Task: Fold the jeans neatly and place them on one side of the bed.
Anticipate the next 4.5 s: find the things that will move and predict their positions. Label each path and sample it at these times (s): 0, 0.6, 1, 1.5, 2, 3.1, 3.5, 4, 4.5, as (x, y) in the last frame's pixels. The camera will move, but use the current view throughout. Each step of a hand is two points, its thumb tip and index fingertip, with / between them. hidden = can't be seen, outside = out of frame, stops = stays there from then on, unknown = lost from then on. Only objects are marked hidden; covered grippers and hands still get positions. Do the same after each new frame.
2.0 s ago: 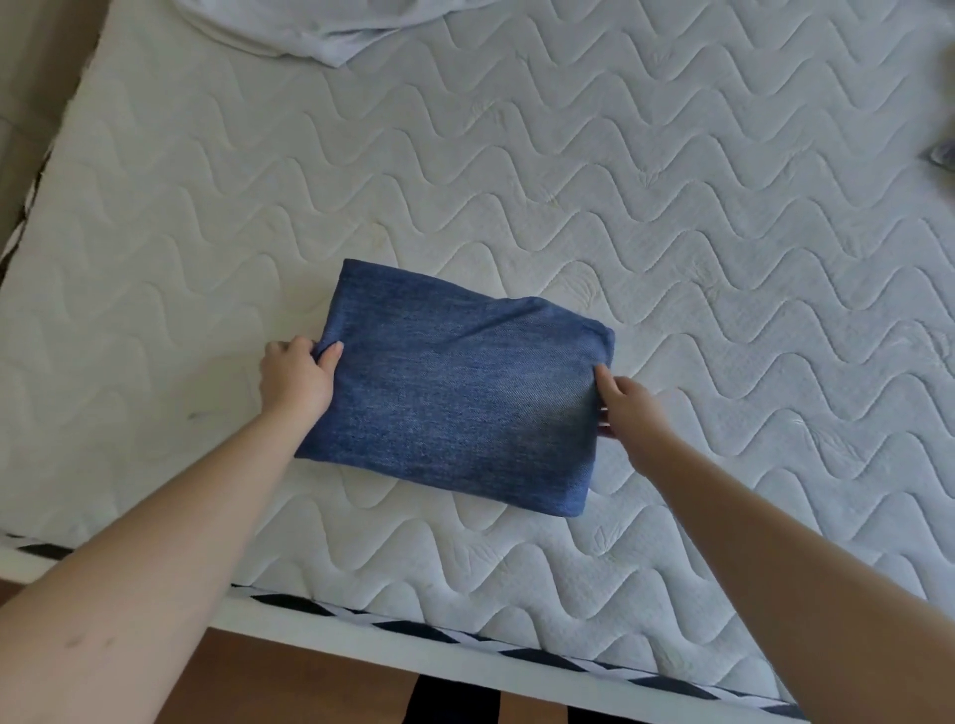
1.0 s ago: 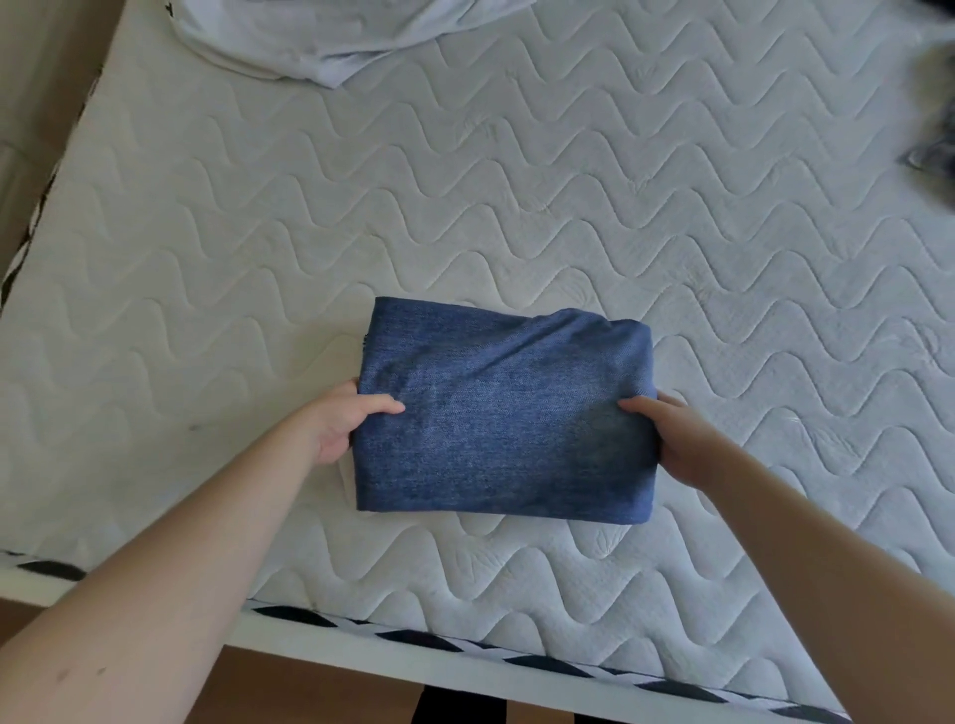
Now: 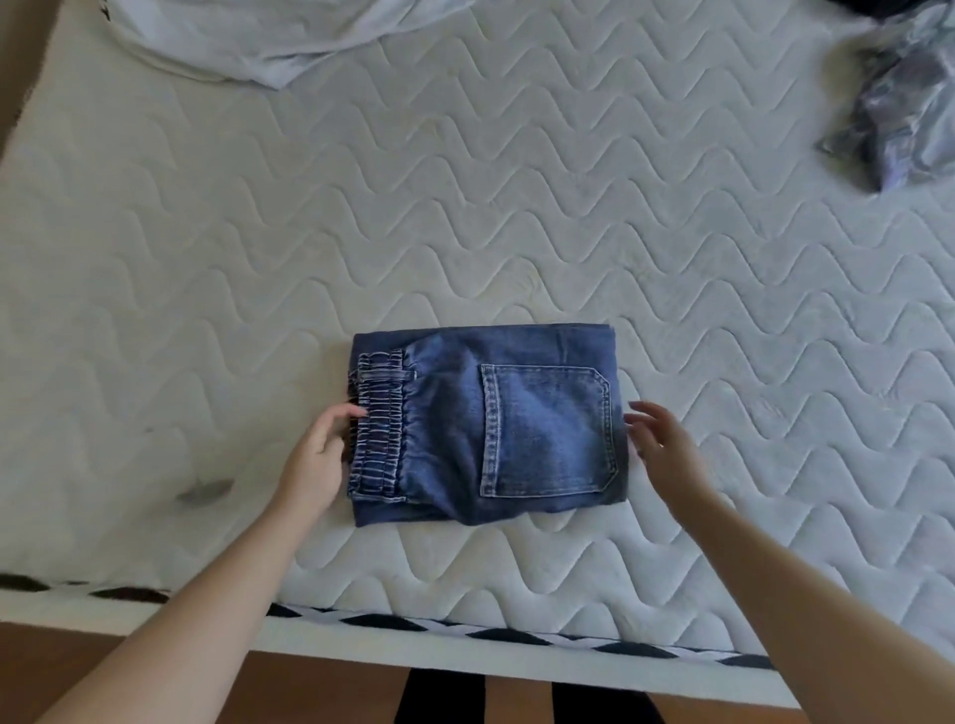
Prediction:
blue denim jeans: (488, 424) (492, 425) (461, 490) (396, 641) outside (53, 404) (145, 391) (164, 392) (151, 393)
left hand: (346, 432)/(368, 410) (392, 428)/(379, 396) (265, 502)/(255, 431) (7, 652)/outside outside outside outside/(11, 387) (17, 420)/(13, 411) (35, 341)/(21, 325)
right hand: (630, 424)/(619, 408) (578, 423)/(590, 398) (637, 486)/(636, 430) (714, 710)/(757, 585) outside (149, 402)/(166, 350) (201, 410)/(268, 406) (220, 448)/(261, 419) (203, 380)/(276, 350)

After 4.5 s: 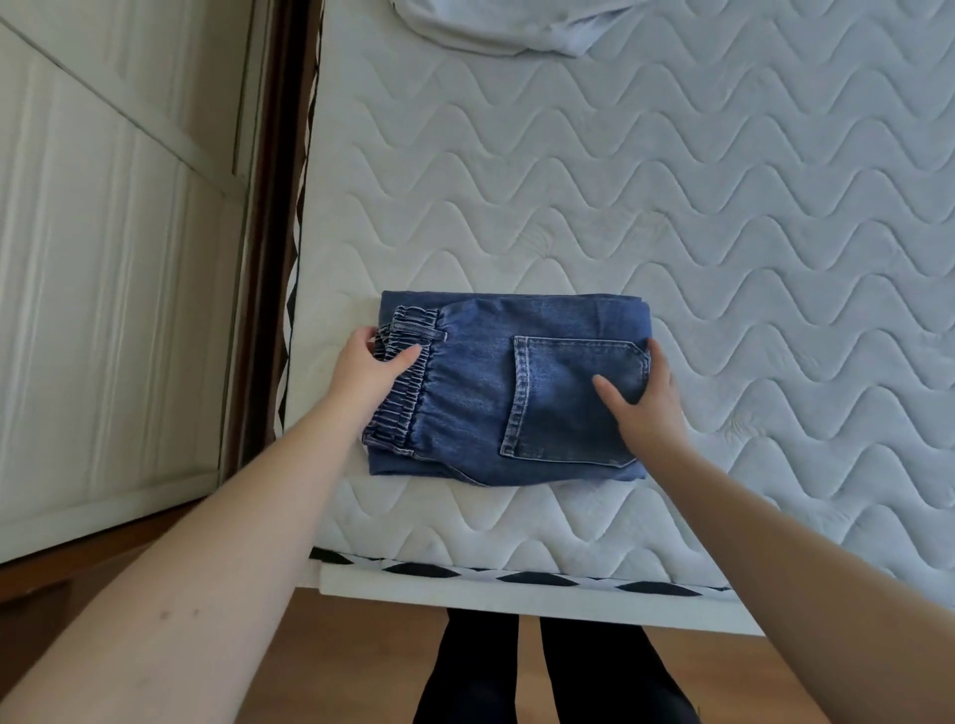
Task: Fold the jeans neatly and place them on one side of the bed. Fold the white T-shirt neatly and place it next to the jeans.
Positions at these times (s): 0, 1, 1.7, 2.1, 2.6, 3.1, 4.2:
left hand: (422, 345)/(379, 329) (467, 387)/(469, 339) (483, 408)/(469, 353) (542, 443)/(500, 304) unknown
right hand: (597, 375)/(650, 339) (535, 409)/(543, 360) (600, 419)/(615, 362) (741, 482)/(775, 372) unknown

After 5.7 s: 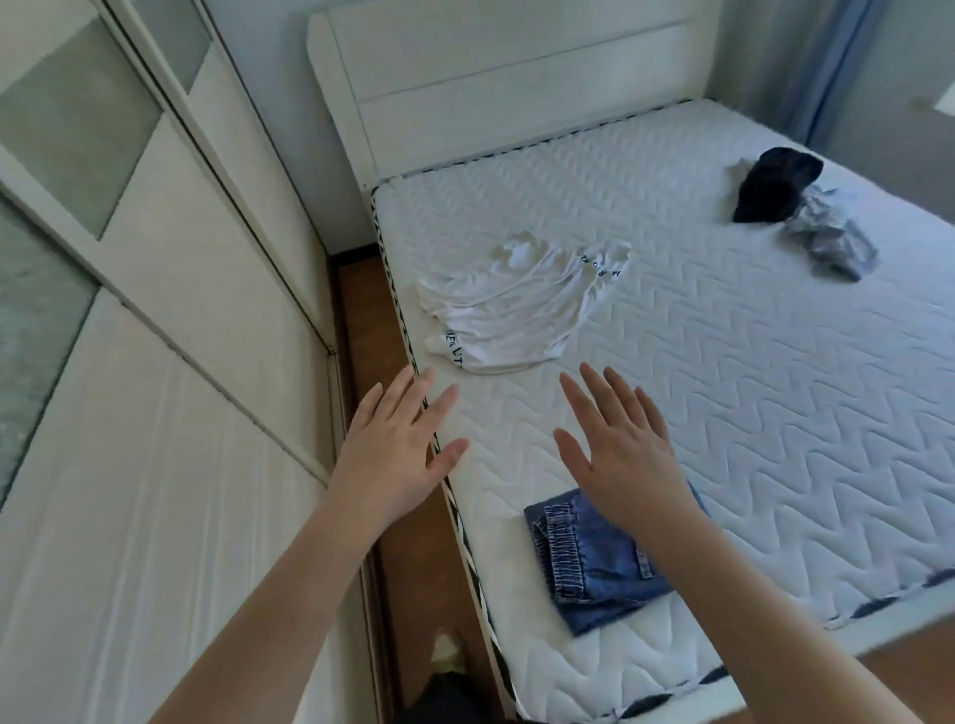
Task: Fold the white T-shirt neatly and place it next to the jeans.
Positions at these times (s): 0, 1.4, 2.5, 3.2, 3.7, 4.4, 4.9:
white T-shirt with black lettering: (519, 303) (519, 303) (508, 313) (603, 403) (713, 417) (856, 466) outside
left hand: (464, 433)/(452, 379) (477, 371)/(472, 347) (481, 344)/(483, 349) (642, 200)/(653, 228) (765, 113)/(718, 194) outside outside
right hand: (561, 426)/(567, 370) (488, 367)/(507, 346) (524, 354)/(532, 369) (735, 385)/(735, 362) outside outside outside

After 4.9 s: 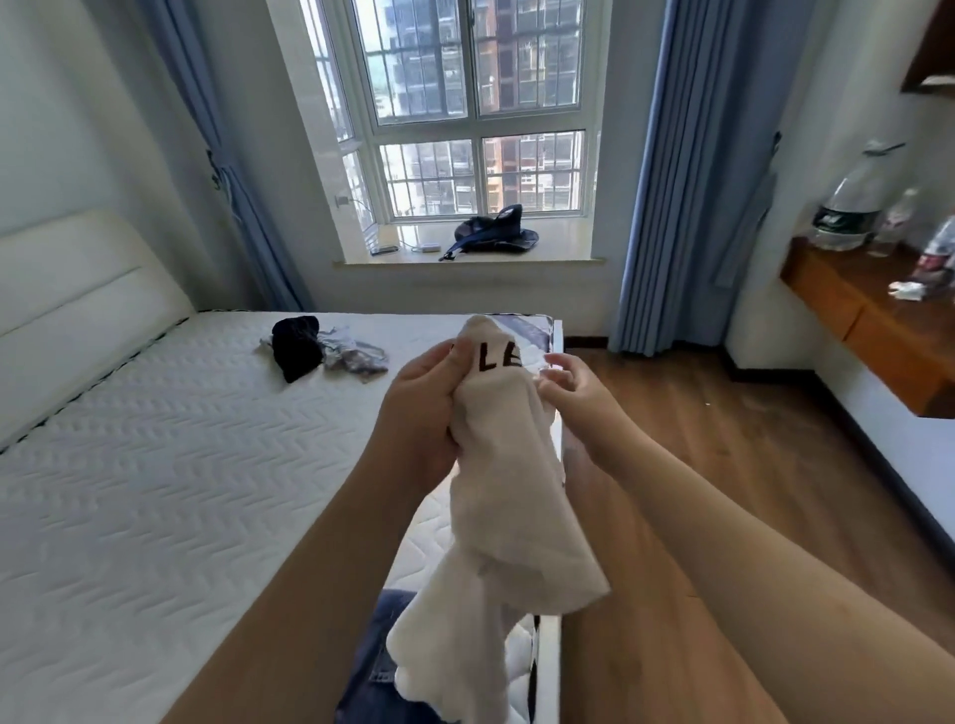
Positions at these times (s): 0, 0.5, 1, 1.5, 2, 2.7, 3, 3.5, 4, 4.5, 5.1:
white T-shirt with black lettering: (500, 522) (640, 458) (651, 437) (611, 436) (541, 371) (477, 370) (452, 386) (451, 364) (451, 353) (445, 356) (429, 366)
left hand: (473, 340)/(496, 345) (596, 292)/(634, 285) (581, 303)/(598, 292) (582, 391)/(583, 382) (514, 362)/(522, 363) (431, 327)/(433, 327) (396, 358)/(399, 367) (432, 326)/(418, 333) (426, 327)/(429, 328) (434, 348)/(427, 348) (446, 433)/(447, 431)
right hand: (536, 378)/(538, 356) (668, 491)/(646, 486) (691, 424)/(695, 447) (608, 322)/(602, 330) (542, 321)/(540, 297) (505, 335)/(492, 342) (461, 310)/(461, 315) (421, 311)/(419, 315) (430, 318)/(417, 325) (415, 310)/(414, 311) (407, 289)/(404, 284)

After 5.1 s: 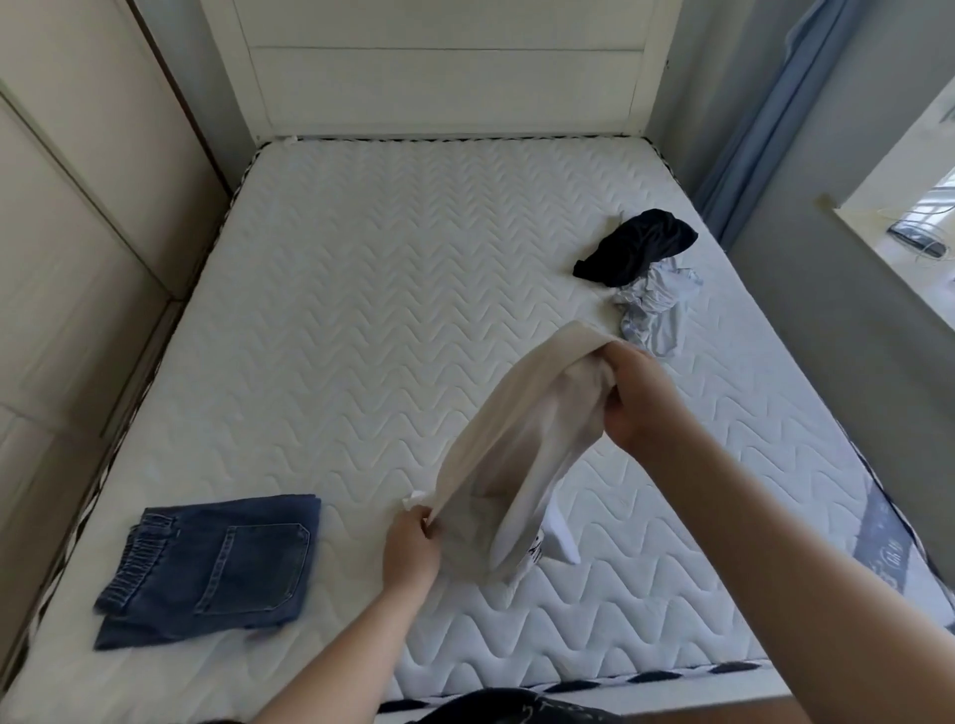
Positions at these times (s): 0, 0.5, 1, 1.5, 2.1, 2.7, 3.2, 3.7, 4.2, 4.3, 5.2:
white T-shirt with black lettering: (510, 455) (505, 452) (501, 472) (467, 511) (469, 521) (468, 519) (471, 521) (470, 536) (469, 511) (472, 484) (484, 156)
left hand: (431, 525)/(438, 526) (397, 521)/(407, 533) (410, 561)/(416, 565) (304, 471)/(313, 465) (240, 476)/(252, 480) (242, 463)/(255, 469) (264, 480)/(268, 479) (264, 517)/(277, 518) (290, 442)/(312, 435) (308, 395)/(327, 390) outside
right hand: (584, 349)/(567, 340) (572, 340)/(555, 333) (583, 368)/(557, 361) (623, 443)/(608, 448) (696, 537)/(686, 538) (665, 528)/(655, 519) (680, 568)/(655, 568) (667, 575)/(674, 599) (638, 461)/(625, 452) (626, 404)/(614, 397) (717, 42)/(705, 46)

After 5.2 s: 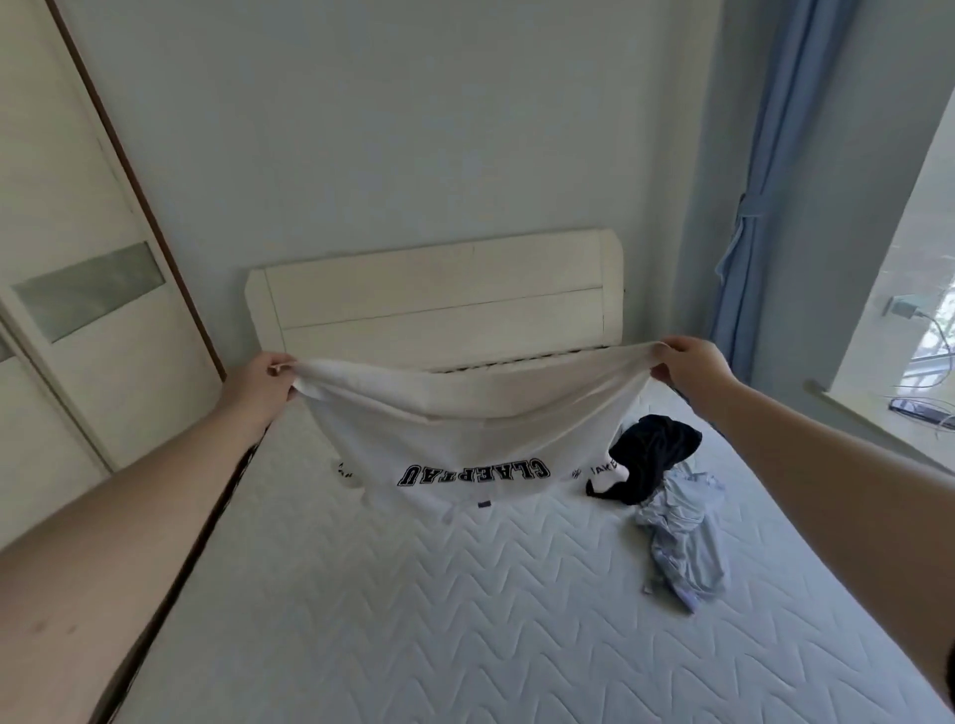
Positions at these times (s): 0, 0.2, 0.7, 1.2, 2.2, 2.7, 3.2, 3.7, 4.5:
white T-shirt with black lettering: (475, 433) (487, 493) (520, 696) outside outside outside outside outside outside
left hand: (289, 371)/(295, 363) (309, 494)/(313, 483) outside outside outside outside outside outside outside
right hand: (659, 348)/(650, 348) (673, 449)/(664, 447) outside outside outside outside outside outside outside

